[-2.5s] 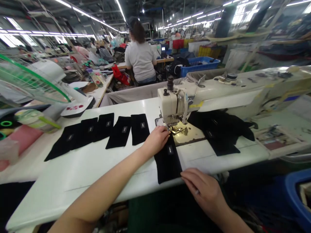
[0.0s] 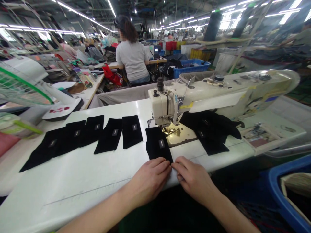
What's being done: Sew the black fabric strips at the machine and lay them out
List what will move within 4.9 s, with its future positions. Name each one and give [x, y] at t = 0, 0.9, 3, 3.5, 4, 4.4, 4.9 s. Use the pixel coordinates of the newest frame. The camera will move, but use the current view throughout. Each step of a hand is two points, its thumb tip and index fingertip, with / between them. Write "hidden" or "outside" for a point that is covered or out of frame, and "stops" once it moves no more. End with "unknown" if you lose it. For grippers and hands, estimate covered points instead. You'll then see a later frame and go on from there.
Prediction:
black fabric piece with label: [158, 146] [156, 133] [138, 125] [140, 143] [127, 157] [114, 148] [89, 148]
left hand: [168, 177]/[174, 172] [166, 157]/[170, 155] [158, 138]/[161, 134] [153, 157]/[155, 156] [144, 166]/[146, 167] [125, 159]/[126, 160] [102, 162]/[103, 163]
right hand: [182, 174]/[172, 169] [261, 132]/[267, 123] unknown

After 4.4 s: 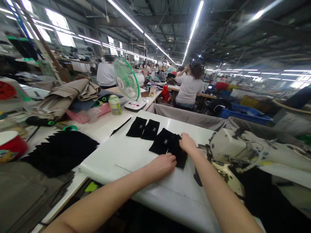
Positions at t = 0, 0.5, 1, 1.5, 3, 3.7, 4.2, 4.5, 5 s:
black fabric piece with label: [179, 152] [164, 143] [152, 130] [141, 123] [140, 133] [136, 122] stops
left hand: [172, 165]/[172, 166] [155, 155]/[155, 156] [146, 141]/[146, 140] [134, 133]/[135, 133] [134, 141]/[140, 135] [145, 131]/[144, 128] [185, 179]/[189, 174] [220, 217]/[220, 197] [222, 183]/[216, 178]
right hand: [178, 140]/[181, 137] [166, 133]/[168, 131] [151, 123]/[154, 121] [140, 116]/[142, 115] [144, 122]/[146, 122] [207, 171]/[201, 169] unknown

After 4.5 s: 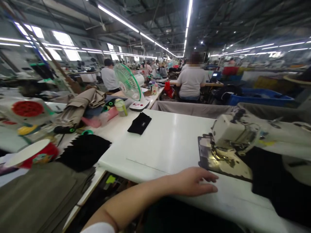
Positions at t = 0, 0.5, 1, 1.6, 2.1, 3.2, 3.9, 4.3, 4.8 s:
black fabric piece with label: hidden [217, 185] [214, 179] [210, 174] [211, 172] [214, 171] [213, 162] [212, 155] [210, 148]
left hand: [218, 194]/[219, 179] [219, 165]/[215, 162] [209, 151]/[207, 153] [211, 152]/[211, 154] [212, 151]/[213, 152] [213, 161]/[217, 162] [217, 193]/[222, 190] [218, 185]/[221, 181] [216, 174]/[218, 170]

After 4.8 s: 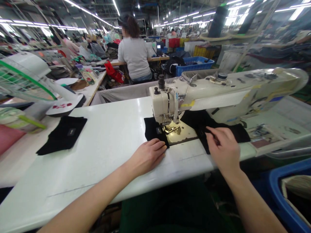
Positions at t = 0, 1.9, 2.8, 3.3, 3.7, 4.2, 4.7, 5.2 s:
black fabric piece with label: [155, 132] [146, 119] [123, 131] stops
black fabric piece with label: [216, 136] [204, 156] [157, 159] [158, 159] [159, 160] [160, 157] [160, 156] [160, 154]
left hand: [165, 155]/[168, 149] [155, 135]/[157, 129] [150, 133]/[152, 131] [159, 132]/[158, 133] [161, 133]/[159, 135] [161, 133]/[161, 134] [161, 133]/[161, 133] [159, 135]/[161, 131]
right hand: [210, 133]/[206, 129] [216, 154]/[218, 154] [172, 175]/[172, 173] [176, 179]/[169, 175] [179, 176]/[171, 174] [177, 172]/[173, 172] [178, 171]/[172, 172] [182, 172]/[172, 172]

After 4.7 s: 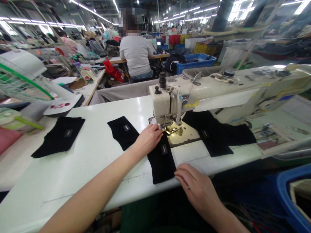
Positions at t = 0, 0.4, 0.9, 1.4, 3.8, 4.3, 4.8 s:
black fabric piece with label: [161, 159] [161, 157] [160, 150] [158, 142] [150, 120] [137, 124] [130, 129]
black fabric piece with label: hidden hidden hidden hidden [241, 147] [216, 171] [170, 187]
left hand: [162, 134]/[162, 134] [160, 136]/[162, 132] [168, 184]/[174, 175] [168, 171]/[173, 165] [161, 136]/[163, 132] [145, 144]/[147, 137] [171, 171]/[174, 174]
right hand: [180, 176]/[174, 177] [184, 177]/[174, 176] [193, 184]/[173, 174] [185, 171]/[170, 163] [250, 150]/[259, 138] [226, 161]/[226, 157] [178, 180]/[179, 179]

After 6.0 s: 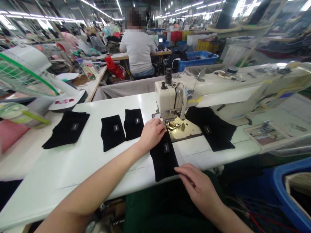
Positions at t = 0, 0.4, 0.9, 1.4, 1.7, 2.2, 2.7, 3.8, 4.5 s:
black fabric piece with label: [164, 155] [164, 152] [164, 152] [164, 150] [164, 150] [163, 142] [162, 136] [156, 121] [152, 114]
left hand: [165, 129]/[164, 130] [166, 129]/[167, 129] [164, 130]/[166, 128] [164, 129]/[166, 127] [163, 135]/[167, 132] [171, 173]/[177, 165] [172, 164]/[175, 157] [167, 138]/[168, 134] [164, 130]/[166, 127]
right hand: [184, 175]/[174, 171] [187, 170]/[177, 167] [185, 168]/[177, 167] [183, 167]/[176, 166] [189, 172]/[176, 165] [192, 174]/[176, 164] [188, 163]/[174, 155] [186, 156]/[174, 148] [189, 164]/[177, 156]

